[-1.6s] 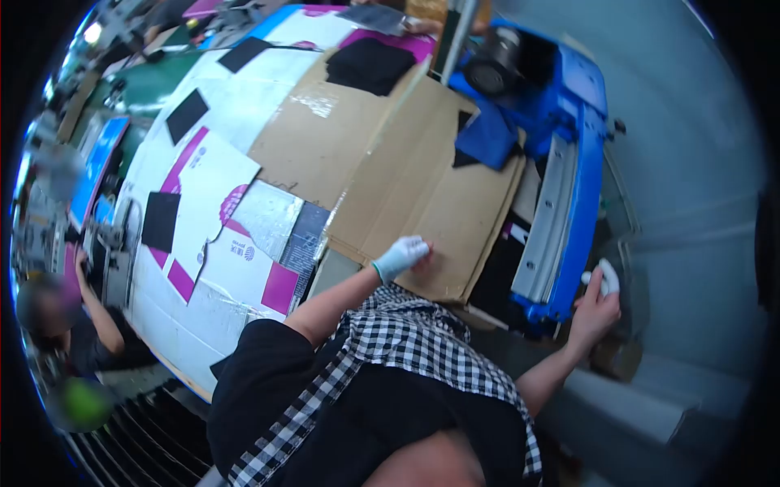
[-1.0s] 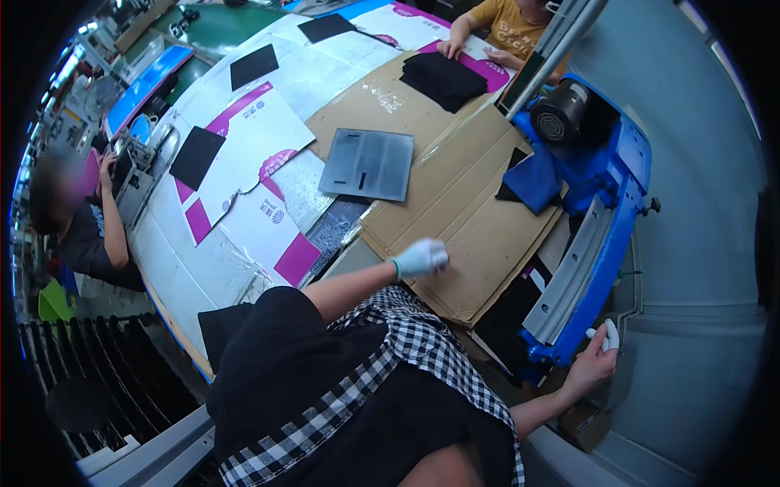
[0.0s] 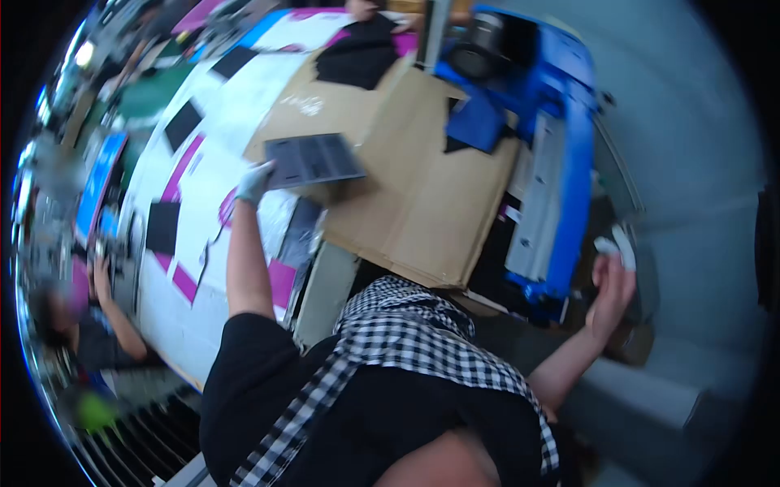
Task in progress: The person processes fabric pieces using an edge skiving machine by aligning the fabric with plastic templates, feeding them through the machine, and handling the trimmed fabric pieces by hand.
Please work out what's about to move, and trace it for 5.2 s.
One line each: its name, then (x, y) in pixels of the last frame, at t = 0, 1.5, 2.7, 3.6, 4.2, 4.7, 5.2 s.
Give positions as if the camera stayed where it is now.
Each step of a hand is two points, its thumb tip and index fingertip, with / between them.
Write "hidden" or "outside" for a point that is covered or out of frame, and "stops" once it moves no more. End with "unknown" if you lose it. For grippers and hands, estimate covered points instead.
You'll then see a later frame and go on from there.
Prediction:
black fabric piece with plastic template: (313, 159) (562, 207) (650, 204) (500, 173) (242, 124) (168, 285) (168, 285)
left hand: (272, 162)/(276, 163) (498, 139)/(490, 152) (606, 110)/(621, 140) (485, 139)/(481, 158) (217, 135)/(215, 140) (181, 276)/(179, 277) (303, 165)/(308, 160)
right hand: (617, 253)/(613, 236) (595, 220)/(574, 210) (683, 242)/(675, 216) (606, 221)/(582, 205) (621, 229)/(596, 206) (596, 226)/(587, 206) (559, 241)/(570, 224)

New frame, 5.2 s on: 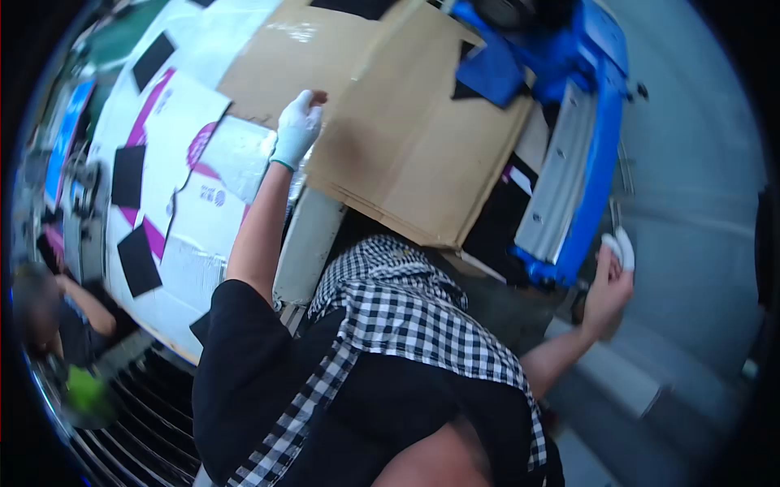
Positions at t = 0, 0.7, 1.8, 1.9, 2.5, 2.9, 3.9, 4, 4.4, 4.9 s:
left hand: (316, 104)/(322, 97) (485, 227)/(494, 221) (446, 215)/(448, 213) (445, 204)/(447, 205) (426, 210)/(428, 207) (436, 224)/(430, 218) (418, 175)/(413, 171) (395, 185)/(393, 177) (365, 176)/(360, 163) (296, 110)/(285, 103)
right hand: (607, 248)/(618, 233) (617, 246)/(618, 233) (552, 260)/(554, 252) (552, 267)/(555, 259) (549, 281)/(552, 274) (543, 277)/(546, 269) (539, 266)/(543, 256) (534, 257)/(535, 251) (501, 395)/(489, 381) (419, 357)/(387, 347)

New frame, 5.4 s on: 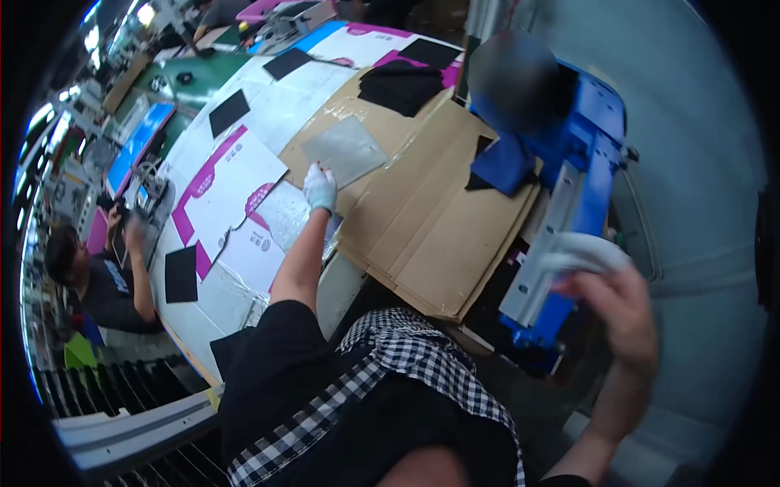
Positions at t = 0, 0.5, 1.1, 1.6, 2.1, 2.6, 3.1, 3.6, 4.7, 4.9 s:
translucent gray plastic template: (345, 151) (349, 153) (344, 150) (345, 117) stops
left hand: (329, 170)/(319, 162) (337, 136)/(319, 122) (315, 165)/(313, 175) (308, 135)/(314, 141) (337, 182)/(341, 186) (338, 238)/(344, 233) (358, 355)/(354, 353) (367, 344)/(371, 346) (352, 371)/(355, 374) (348, 381)/(352, 383)
right hand: (596, 288)/(576, 256) (572, 410)/(566, 408) (543, 397)/(538, 397) (624, 365)/(629, 359) (604, 310)/(614, 290) (573, 320)/(573, 304) (566, 325)/(566, 309) stops

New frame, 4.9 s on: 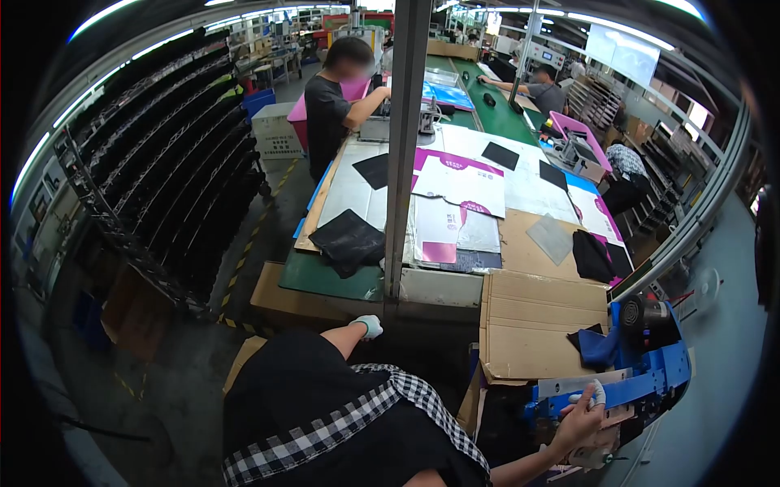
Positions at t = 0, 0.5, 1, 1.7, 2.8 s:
left hand: (377, 332)/(374, 337) (382, 328)/(379, 332) (331, 277)/(329, 280) (368, 289)/(363, 293) (486, 295)/(487, 294)

